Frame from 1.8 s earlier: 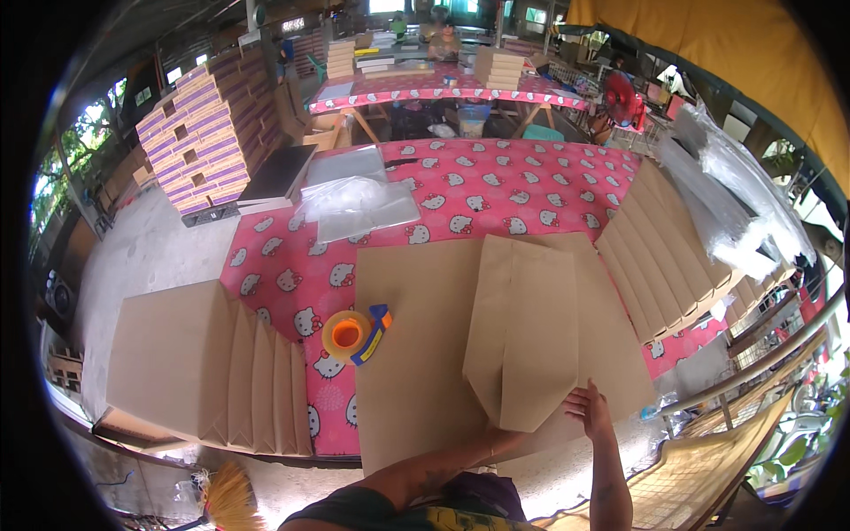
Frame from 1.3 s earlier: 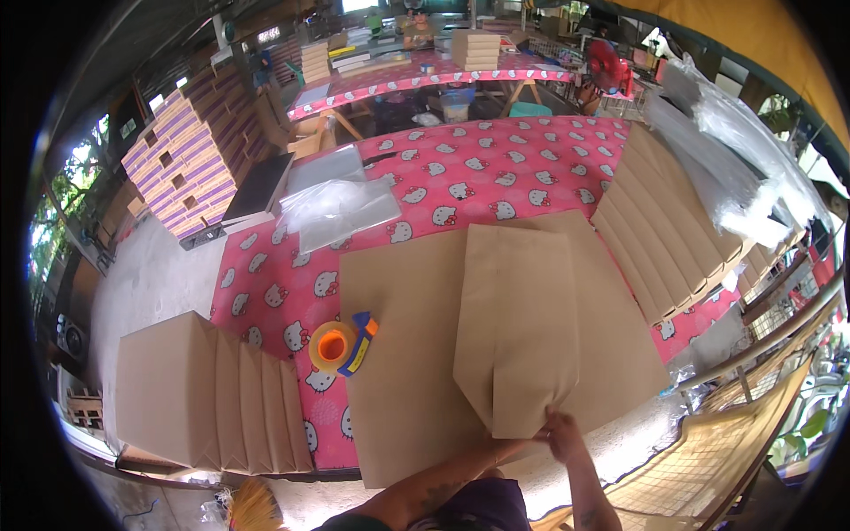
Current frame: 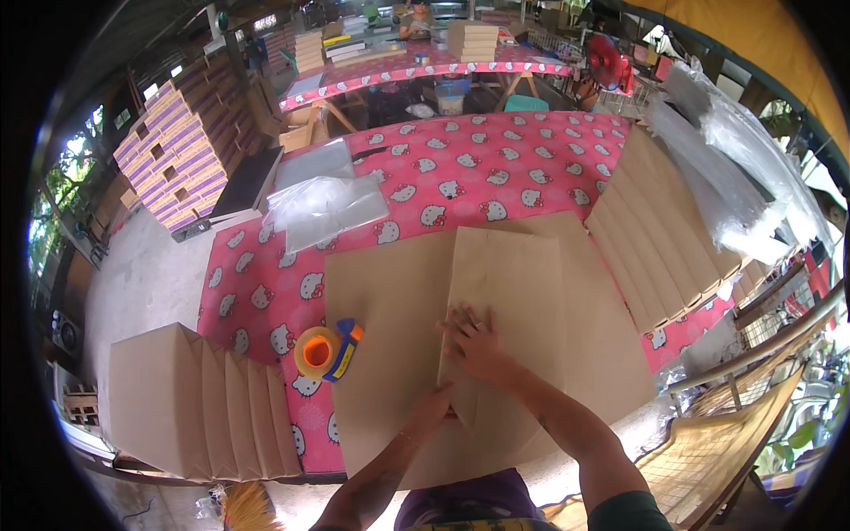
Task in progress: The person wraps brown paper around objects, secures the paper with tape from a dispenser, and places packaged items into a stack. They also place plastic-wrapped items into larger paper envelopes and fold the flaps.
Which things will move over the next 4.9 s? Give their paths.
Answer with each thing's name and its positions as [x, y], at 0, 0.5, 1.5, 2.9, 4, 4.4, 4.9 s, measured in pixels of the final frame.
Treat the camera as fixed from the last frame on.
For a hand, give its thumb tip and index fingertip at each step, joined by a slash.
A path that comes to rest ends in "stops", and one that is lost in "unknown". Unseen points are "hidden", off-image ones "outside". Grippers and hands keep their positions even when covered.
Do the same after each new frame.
left hand: [450, 383]/[461, 393] [479, 415]/[488, 411] [472, 401]/[492, 377] [465, 430]/[485, 402] [480, 396]/[490, 391] [495, 389]/[490, 384] [504, 375]/[499, 366]
right hand: [447, 350]/[442, 322] [462, 325]/[458, 301] [513, 402]/[513, 365] [520, 426]/[517, 401] [531, 397]/[530, 373] [523, 387]/[529, 378] [522, 377]/[534, 365]

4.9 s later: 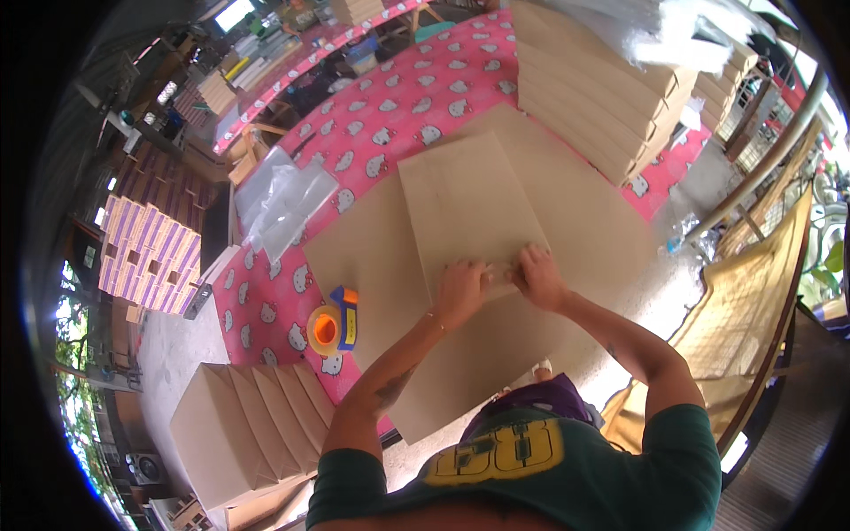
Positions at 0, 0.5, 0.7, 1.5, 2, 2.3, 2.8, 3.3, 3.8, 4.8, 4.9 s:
brown paper-wrapped package: [473, 212] [463, 221] [466, 222] [471, 226] [466, 225] [463, 226] [471, 219] [464, 214] [437, 175] [435, 171] [438, 163]
orange and blue tape dispenser: [333, 324] [333, 324] [332, 321] [505, 250] [373, 299] [331, 300] [332, 307] stops
left hand: [491, 277]/[483, 270] [458, 275]/[444, 272] [341, 331]/[316, 323] [529, 247]/[525, 235] [393, 288]/[394, 284] [341, 308]/[332, 282] [431, 280]/[421, 276] [400, 275]/[332, 246] [328, 143]/[283, 129] [371, 177]/[336, 168] [412, 211]/[378, 196]
right hand: [510, 272]/[516, 255] [505, 279]/[540, 247] [507, 277]/[543, 247] [506, 275]/[555, 253] [504, 276]/[537, 246] [502, 276]/[535, 244] [523, 268]/[544, 239] [545, 177]/[557, 126] [395, 97]/[393, 59] [463, 72]/[475, 26] [491, 141]/[497, 110]

